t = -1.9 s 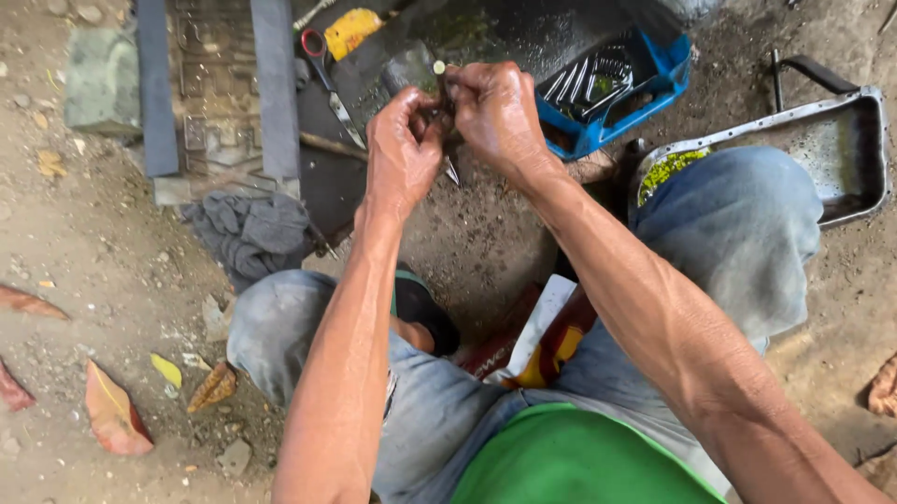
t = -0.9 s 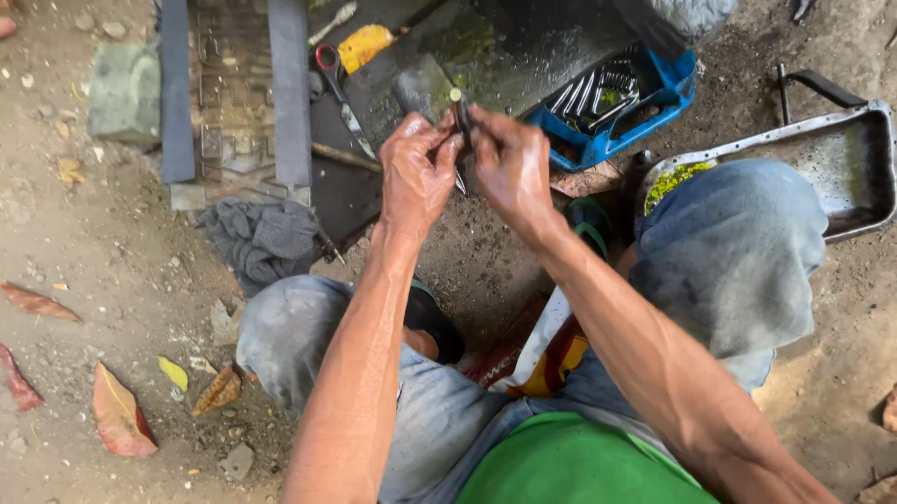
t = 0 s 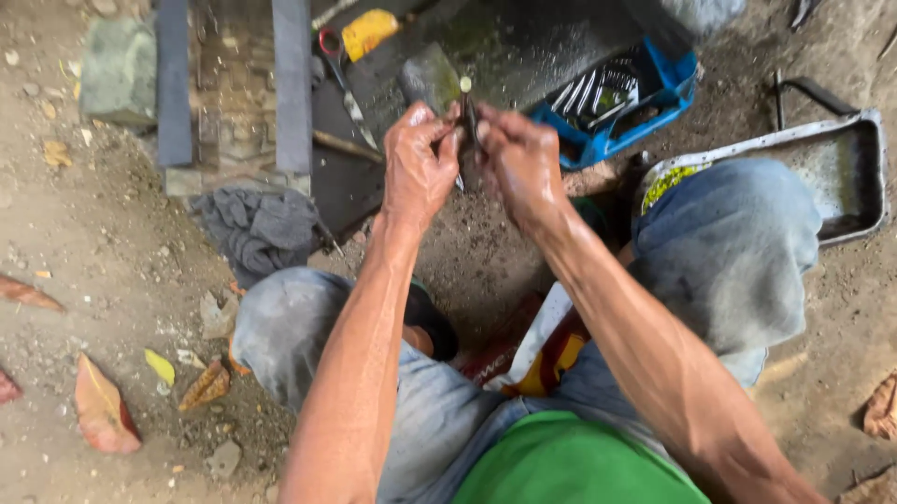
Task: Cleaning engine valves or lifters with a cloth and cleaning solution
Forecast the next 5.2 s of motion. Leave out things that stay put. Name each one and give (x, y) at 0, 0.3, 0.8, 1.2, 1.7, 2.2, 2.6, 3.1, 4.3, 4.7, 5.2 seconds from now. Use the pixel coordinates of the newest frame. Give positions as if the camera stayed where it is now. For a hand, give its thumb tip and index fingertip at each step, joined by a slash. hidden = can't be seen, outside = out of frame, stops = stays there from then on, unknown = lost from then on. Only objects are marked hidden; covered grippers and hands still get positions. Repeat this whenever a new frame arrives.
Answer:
small folded gray abrasive piece: (474, 120) (474, 136) (473, 132) (470, 106) (471, 113) (470, 123) (470, 93) (471, 109) (473, 115) (477, 132) (476, 112)
left hand: (455, 129)/(463, 120) (448, 129)/(459, 122) (451, 130)/(457, 123) (456, 130)/(460, 118) (460, 129)/(462, 119) (452, 130)/(456, 122) (452, 131)/(455, 122) (456, 128)/(461, 120) (457, 134)/(459, 138) stops
right hand: (484, 124)/(479, 106) (486, 127)/(476, 110) (479, 128)/(472, 108) (477, 134)/(464, 119) (476, 143)/(466, 122) (482, 153)/(476, 126) (484, 135)/(476, 109) (479, 141)/(466, 120) (483, 129)/(471, 110) (489, 135)/(473, 118) (485, 124)/(472, 110)

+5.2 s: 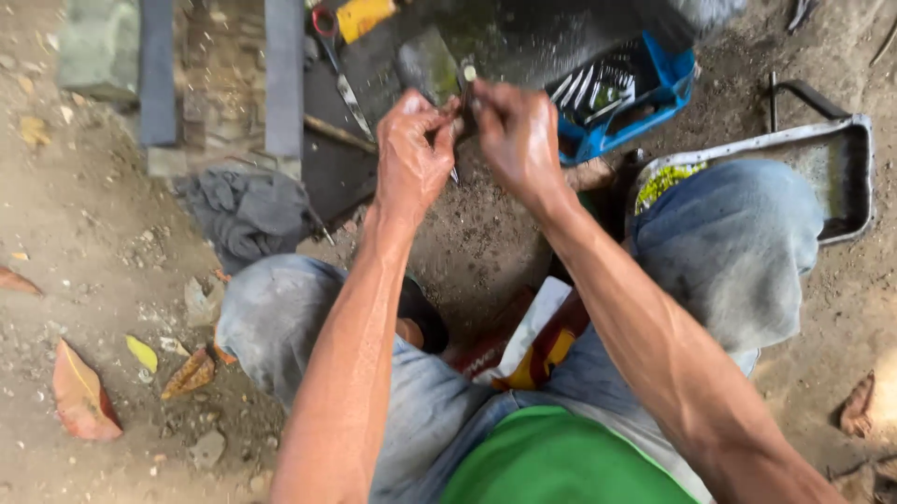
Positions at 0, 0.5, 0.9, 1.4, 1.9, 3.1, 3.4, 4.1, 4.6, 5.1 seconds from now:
metal engine valve: (462, 105) (449, 112) (463, 112) (461, 115) (462, 108) (451, 113) (451, 121) (456, 109) (466, 120) (461, 102)
small folded gray abrasive piece: (472, 101) (473, 103) (474, 107) (471, 110) (471, 105) (464, 103) (461, 109) (465, 102) (471, 122) (467, 86)
left hand: (450, 126)/(456, 123) (444, 113)/(452, 98) (453, 126)/(459, 124) (451, 125)/(461, 133) (452, 126)/(453, 132) (441, 131)/(447, 118) (445, 131)/(449, 118) (447, 129)/(455, 118) (451, 129)/(458, 125) (450, 124)/(456, 128)
right hand: (482, 113)/(468, 99) (484, 128)/(473, 102) (479, 124)/(469, 103) (479, 131)/(467, 108) (474, 114)/(465, 90) (463, 122)/(454, 101) (469, 127)/(460, 105) (473, 116)/(467, 96) (472, 136)/(464, 113) (478, 122)/(471, 99)

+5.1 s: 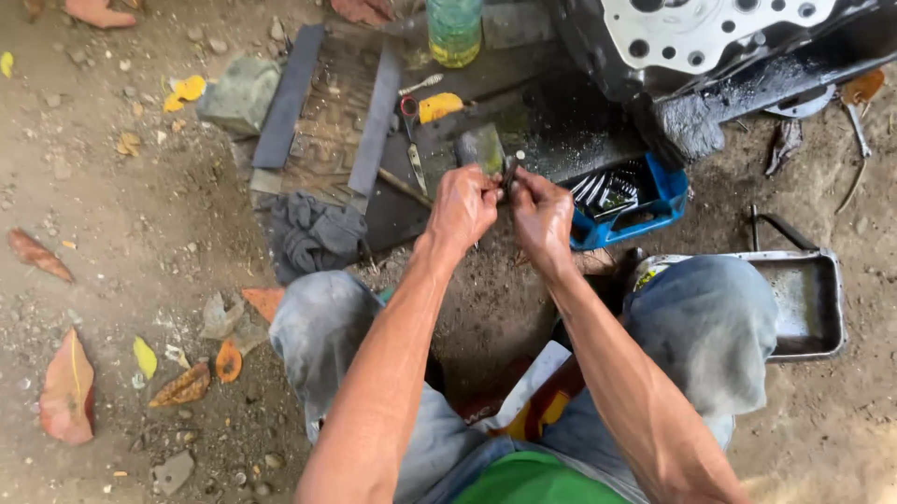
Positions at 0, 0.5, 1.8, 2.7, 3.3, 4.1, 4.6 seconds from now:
metal engine valve: (505, 182) (505, 187) (498, 192) (478, 164) (496, 184) stops
small folded gray abrasive piece: (512, 171) (512, 184) (506, 182) (547, 189) (507, 183) stops
left hand: (493, 196)/(496, 201) (494, 193)/(498, 194) (494, 197)/(497, 194) (480, 183)/(486, 158) (489, 196)/(492, 188) stops
right hand: (515, 199)/(512, 181) (511, 200)/(507, 186) (507, 194)/(500, 178) (552, 200)/(547, 180) (513, 196)/(503, 178) (515, 186)/(509, 174) (518, 191)/(514, 178)

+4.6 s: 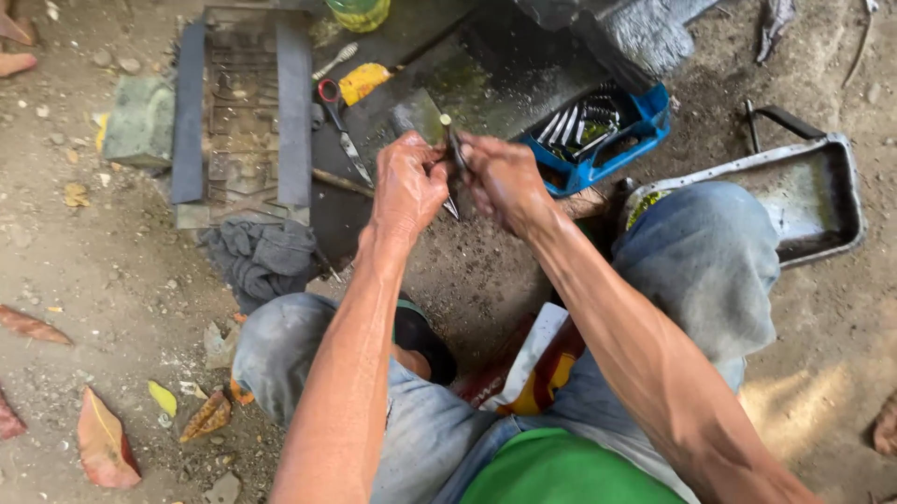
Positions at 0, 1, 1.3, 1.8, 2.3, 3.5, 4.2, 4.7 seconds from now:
right hand: (474, 156)/(468, 141) (461, 161)/(453, 145) (453, 172)/(451, 152) (461, 168)/(453, 150) (458, 172)/(448, 153) (467, 167)/(454, 154) (465, 167)/(451, 157) (466, 149)/(450, 139)

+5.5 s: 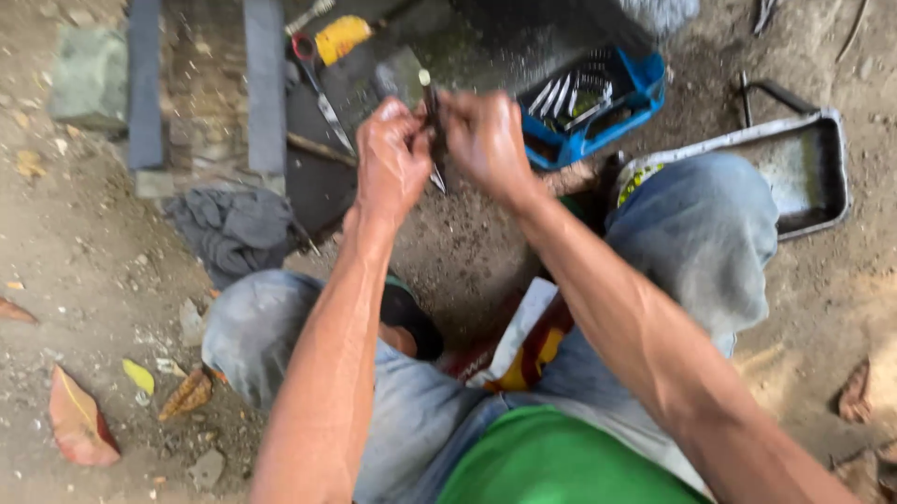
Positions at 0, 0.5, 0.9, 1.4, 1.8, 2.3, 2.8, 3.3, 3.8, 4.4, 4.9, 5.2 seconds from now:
metal engine valve: (430, 116) (439, 122) (436, 117) (435, 120) (434, 117) (437, 125) (437, 121) (443, 133) stops
small folded gray abrasive piece: (437, 108) (448, 126) (444, 107) (443, 116) (444, 101) (483, 131) (464, 117) (452, 134) (453, 134) (451, 127) (450, 117) (452, 128)
left hand: (436, 134)/(432, 141) (432, 135)/(438, 138) (434, 138)/(437, 137) (429, 136)/(433, 140) (429, 142)/(431, 144) (437, 136)/(435, 110) (436, 128)/(438, 111) (432, 143)/(439, 136) (431, 139)/(442, 144) (431, 144)/(433, 144) stops
right hand: (447, 128)/(435, 118) (455, 133)/(445, 113) (449, 120)/(440, 103) (449, 134)/(438, 131) (455, 106)/(439, 94) (496, 139)/(492, 117) (481, 124)/(477, 103) (459, 140)/(445, 117) (464, 136)/(450, 118) (456, 129)/(444, 108) (457, 122)/(445, 107) (458, 125)/(452, 105)

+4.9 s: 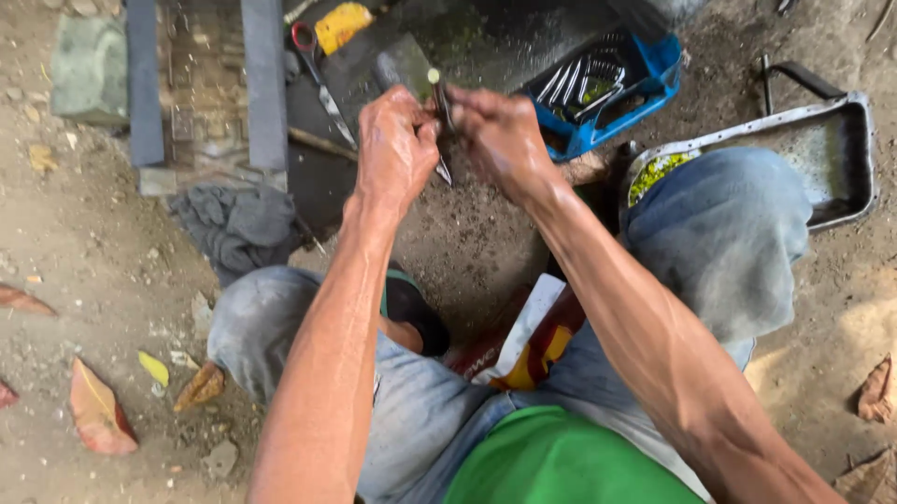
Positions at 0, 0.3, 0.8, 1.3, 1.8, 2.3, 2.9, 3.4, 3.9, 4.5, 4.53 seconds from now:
small folded gray abrasive piece: (450, 106) (453, 118) (448, 101) (446, 106) (449, 113) (454, 115) (447, 121) (448, 125) (451, 114) (454, 126) (452, 128)
right hand: (457, 112)/(445, 96) (459, 114)/(453, 94) (452, 113)/(446, 91) (460, 117)/(452, 97) (463, 138)/(452, 119) (460, 138)/(446, 122) (451, 141)/(445, 114) (458, 127)/(447, 102) (456, 118)/(445, 96) (454, 128)/(448, 105) (452, 133)/(448, 108)

